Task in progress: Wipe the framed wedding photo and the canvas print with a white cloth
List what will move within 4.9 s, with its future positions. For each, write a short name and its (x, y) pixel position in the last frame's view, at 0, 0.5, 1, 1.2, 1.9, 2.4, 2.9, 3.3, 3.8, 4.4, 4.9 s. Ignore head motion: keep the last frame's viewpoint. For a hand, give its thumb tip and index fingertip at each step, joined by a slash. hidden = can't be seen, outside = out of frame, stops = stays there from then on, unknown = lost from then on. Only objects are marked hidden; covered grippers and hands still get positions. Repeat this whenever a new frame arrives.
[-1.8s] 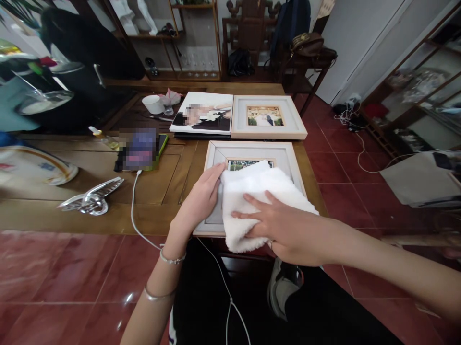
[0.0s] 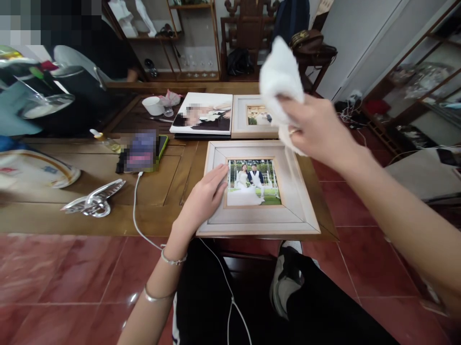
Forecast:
white cloth: (282, 88) (247, 144) (302, 147) (313, 169) (300, 156) (310, 178) (290, 204) (290, 196) (257, 197) (242, 149) (248, 199)
left hand: (226, 184)/(232, 167) (227, 182)/(233, 170) (226, 183)/(232, 168) (226, 182)/(230, 167) (226, 182)/(231, 169) (226, 181)/(232, 168) (225, 180)/(232, 168) (224, 180)/(232, 168) (222, 178)/(232, 166) (210, 173)/(204, 148) (211, 173)/(212, 156)
right hand: (295, 120)/(267, 106) (250, 159)/(234, 168) (304, 165)/(283, 171) (311, 190)/(288, 199) (293, 176)/(272, 167) (294, 204)/(278, 198) (270, 242)/(254, 231) (279, 232)/(264, 229) (252, 237)/(237, 230) (238, 176)/(219, 171) (249, 237)/(226, 235)

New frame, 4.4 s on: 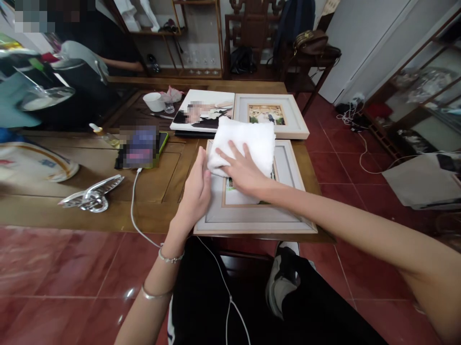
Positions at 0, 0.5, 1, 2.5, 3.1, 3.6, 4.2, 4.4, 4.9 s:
white cloth: (243, 148) (247, 198) (258, 117) (314, 192) (302, 154) (292, 173) (290, 159) (297, 197) (285, 146)
left hand: (210, 171)/(204, 146) (210, 171)/(211, 154) (226, 185)/(231, 167) (227, 183)/(232, 168) (225, 180)/(230, 166) stops
right hand: (237, 175)/(218, 169) (247, 237)/(224, 234) (255, 148)/(231, 142) (320, 219)/(288, 219) (292, 176)/(274, 170) (311, 193)/(276, 179) (283, 183)/(263, 171) (291, 229)/(268, 222) (278, 173)/(260, 156)

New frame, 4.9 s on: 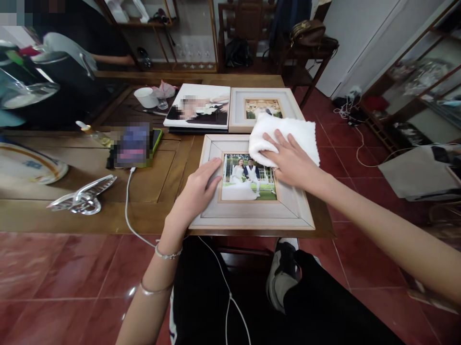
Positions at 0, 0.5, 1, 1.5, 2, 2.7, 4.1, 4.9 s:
white cloth: (284, 141) (310, 187) (293, 148) (288, 144) (284, 141) (276, 167) (257, 175) (240, 168)
left hand: (221, 176)/(224, 161) (220, 176)/(225, 162) (220, 176)/(224, 163) (221, 176)/(226, 163) (220, 176)/(225, 163) (221, 176)/(227, 163) (216, 175)/(222, 160) (201, 166)/(204, 147)
right hand: (277, 168)/(258, 151) (294, 212)/(279, 208) (287, 168)/(270, 163) unknown

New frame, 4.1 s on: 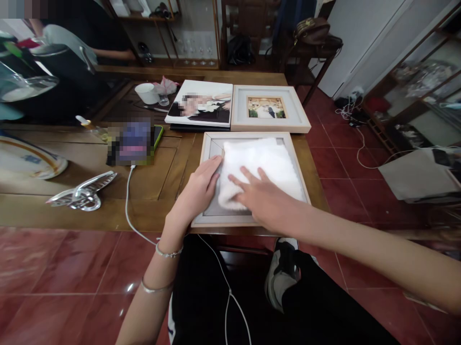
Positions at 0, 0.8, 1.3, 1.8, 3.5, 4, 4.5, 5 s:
white cloth: (259, 174) (241, 166) (274, 201) hidden (308, 188) (298, 137) (312, 193) (291, 139)
left hand: (218, 173)/(224, 158) (202, 164)/(206, 145) (215, 171)/(223, 156) (222, 179)/(229, 161) (222, 175)/(228, 161) stops
right hand: (254, 204)/(233, 199) (235, 195)/(218, 189) (254, 239)/(241, 233) unknown

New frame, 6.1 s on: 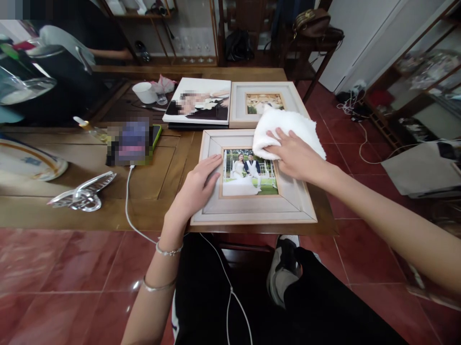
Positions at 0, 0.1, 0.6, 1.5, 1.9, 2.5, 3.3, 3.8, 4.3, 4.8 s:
white cloth: (288, 135) (291, 147) (295, 191) (284, 205) (276, 138) (265, 207) (258, 155) (264, 159) (242, 188) (319, 186)
left hand: (220, 172)/(228, 160) (220, 172)/(228, 160) (220, 173)/(227, 160) (220, 172)/(227, 159) (220, 173)/(227, 160) (219, 173)/(227, 160) (217, 172)/(226, 157) (215, 170)/(223, 154) (202, 163)/(208, 146) (219, 174)/(228, 159)
right hand: (282, 160)/(262, 149) (285, 172)/(264, 163) (293, 215)/(264, 210) (287, 240)/(252, 238) (269, 166)/(246, 151) (266, 240)/(235, 234) (253, 181)/(229, 180) (262, 185)/(234, 178) (231, 225)/(214, 217) (311, 219)/(286, 219)

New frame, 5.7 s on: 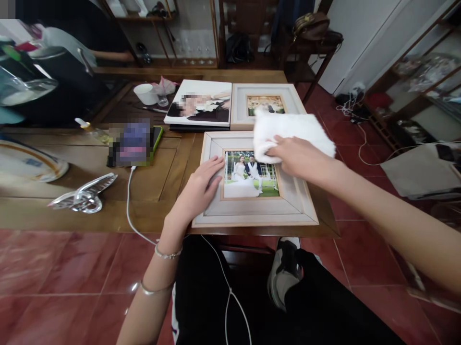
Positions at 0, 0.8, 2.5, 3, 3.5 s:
white cloth: (292, 138) (255, 163) (281, 203) stops
framed wedding photo of couple on green lawn: (251, 175) (251, 175) (209, 64) (266, 86) (269, 98)
left hand: (222, 176)/(229, 164) (203, 165)/(208, 149) (162, 89)/(171, 88) (235, 91)/(229, 88) (239, 101)/(236, 95)
right hand: (286, 156)/(269, 160) (248, 188)/(223, 179) (309, 81)/(288, 104) unknown

